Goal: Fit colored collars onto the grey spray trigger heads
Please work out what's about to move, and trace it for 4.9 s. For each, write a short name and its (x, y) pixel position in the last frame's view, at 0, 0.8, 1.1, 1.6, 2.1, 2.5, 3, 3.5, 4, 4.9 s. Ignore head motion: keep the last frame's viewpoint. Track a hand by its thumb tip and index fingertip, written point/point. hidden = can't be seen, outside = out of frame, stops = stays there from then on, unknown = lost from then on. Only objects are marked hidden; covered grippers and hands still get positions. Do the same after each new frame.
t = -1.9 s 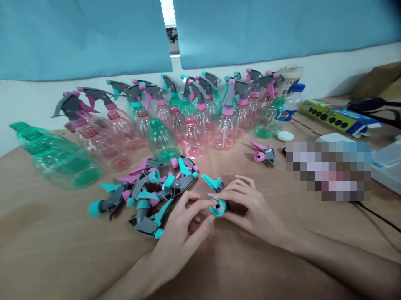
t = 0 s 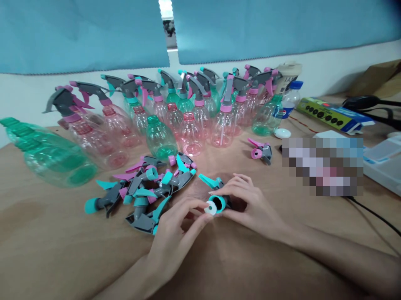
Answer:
grey spray trigger head with teal collar: (220, 196) (217, 202) (216, 209) (214, 212) stops
white ring gasket: (211, 208) (205, 208) (209, 216) (215, 223) (216, 219) (216, 219) (215, 221) (214, 221) (212, 220) (216, 222)
left hand: (208, 214)/(210, 212) (195, 212)/(205, 211) (199, 219)/(211, 213) (204, 218)/(217, 217) (212, 235)/(221, 233) (217, 236)/(222, 228) (209, 227)/(213, 221) (214, 234)/(219, 231) (208, 225)/(214, 221) (210, 221)/(217, 219)
right hand: (218, 209)/(212, 198) (218, 215)/(213, 205) (215, 224)/(211, 212) (212, 230)/(210, 216) (217, 225)/(210, 214) (216, 226)/(209, 215) (217, 224)/(210, 216) (217, 225)/(210, 217) stops

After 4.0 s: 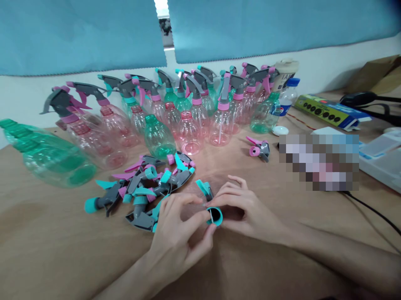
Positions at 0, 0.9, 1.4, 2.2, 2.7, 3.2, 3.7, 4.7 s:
grey spray trigger head with teal collar: (213, 208) (213, 210) (213, 209) (214, 207) (213, 207) (214, 203) (227, 188) (266, 172)
white ring gasket: (211, 217) (214, 219) (213, 219) (215, 215) (214, 216) (213, 210) (218, 189) hidden
left hand: (206, 222)/(212, 218) (208, 218)/(215, 216) (210, 219)/(215, 218) (207, 222)/(218, 214) (210, 227)/(218, 220) (209, 222)/(214, 219) (205, 222)/(217, 213) (176, 183)/(173, 178)
right hand: (213, 221)/(208, 213) (213, 224)/(208, 214) (213, 224)/(209, 216) (214, 220)/(210, 211) (215, 218)/(210, 212) (214, 213)/(207, 205) (221, 194)/(217, 186) (218, 201)/(212, 200)

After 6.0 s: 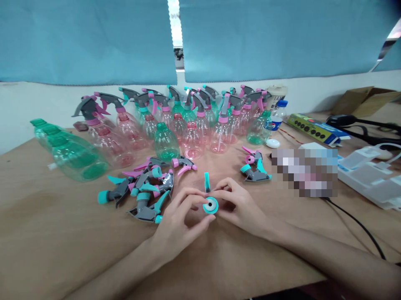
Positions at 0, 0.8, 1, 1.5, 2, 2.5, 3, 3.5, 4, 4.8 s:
left hand: (209, 214)/(210, 206) (205, 209)/(212, 206) (205, 208)/(212, 205) (203, 206)/(208, 205) (203, 209)/(211, 202) (203, 207)/(209, 202) (202, 208)/(208, 202) (204, 208)/(209, 208) (202, 214)/(207, 210) (203, 215)/(206, 211)
right hand: (213, 209)/(205, 199) (214, 206)/(207, 203) (214, 207)/(206, 201) (214, 208)/(207, 204) (214, 205)/(207, 198) (213, 208)/(207, 204) (211, 208)/(208, 208) (208, 211)/(206, 211) (209, 214)/(207, 214) (209, 215)/(204, 212)

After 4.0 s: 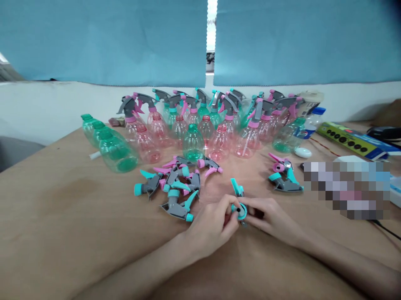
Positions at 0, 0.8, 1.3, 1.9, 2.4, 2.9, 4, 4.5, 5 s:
white ring gasket: (241, 211) (237, 212) (238, 213) (240, 216) (231, 249) (232, 237) (240, 209) (244, 210) (243, 212)
left hand: (233, 216)/(238, 212) (235, 217)/(237, 213) (236, 210)/(232, 213) (235, 202)/(232, 209) (233, 213)/(226, 216) (231, 237)/(230, 241) (238, 206)/(241, 204) (237, 213)/(244, 212) (236, 213)/(240, 213)
right hand: (239, 216)/(236, 216) (239, 217)/(232, 213) (239, 214)/(237, 216) (242, 215)/(237, 213) (243, 212)/(239, 211) (243, 212)/(239, 210) (237, 220)/(230, 210) (239, 220)/(232, 212) (240, 221)/(234, 216)

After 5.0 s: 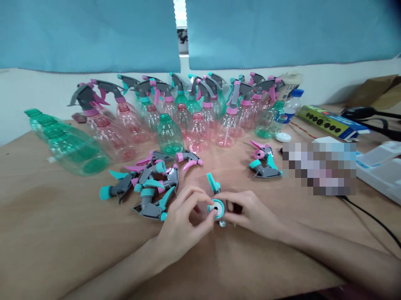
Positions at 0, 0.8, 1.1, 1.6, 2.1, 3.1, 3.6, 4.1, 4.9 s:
grey spray trigger head with teal collar: (217, 204) (218, 203) (217, 206) (218, 204) (218, 205) (225, 185) (258, 170) (268, 181) (268, 181)
grey spray trigger head with pink collar: (140, 175) (140, 175) (140, 175) (140, 175) (140, 175) (140, 175) (140, 175) (140, 175) (167, 184)
white ring gasket: (217, 208) (216, 208) (217, 211) (215, 209) (216, 210) (223, 187) (256, 172) hidden hidden
left hand: (211, 210)/(214, 209) (211, 211)/(214, 208) (216, 222)/(220, 222) (218, 223)/(218, 218) (218, 222)/(219, 213) (206, 212)/(204, 191) (128, 171)/(134, 162) (137, 173)/(142, 164) (157, 169)/(161, 167)
right hand: (216, 217)/(212, 211) (218, 214)/(214, 213) (219, 215)/(214, 213) (218, 216)/(211, 209) (218, 216)/(212, 212) (227, 194)/(221, 185) (260, 176)/(255, 166) (232, 186)/(227, 176) (202, 199)/(198, 175)

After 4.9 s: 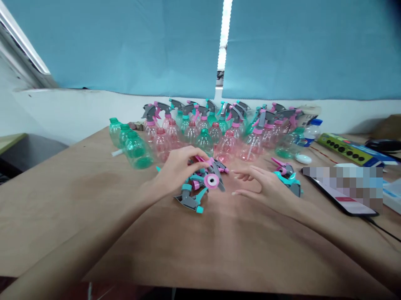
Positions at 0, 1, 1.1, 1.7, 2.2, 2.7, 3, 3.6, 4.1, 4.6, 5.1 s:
grey spray trigger head with pink collar: (212, 175) (242, 199) (241, 198) (242, 194) (242, 195) (245, 193) (244, 192) (245, 194) stops
left hand: (209, 162)/(209, 163) (242, 203)/(246, 198) (241, 200)/(244, 198) (239, 198)/(246, 197) (241, 210)/(245, 195) (243, 207)/(249, 196) (243, 205)/(248, 196) (245, 210)/(249, 198) (247, 215)/(250, 199) (246, 210)/(247, 199) (244, 207)/(247, 206)
right hand: (236, 193)/(233, 175) (243, 209)/(240, 201) (242, 210)/(239, 200) (245, 205)/(240, 195) (246, 205)/(241, 192) (245, 203)/(241, 192) (245, 202)/(239, 190) (246, 203)/(240, 191) (246, 204)/(240, 192) (245, 204)/(239, 191) (245, 207)/(238, 194)

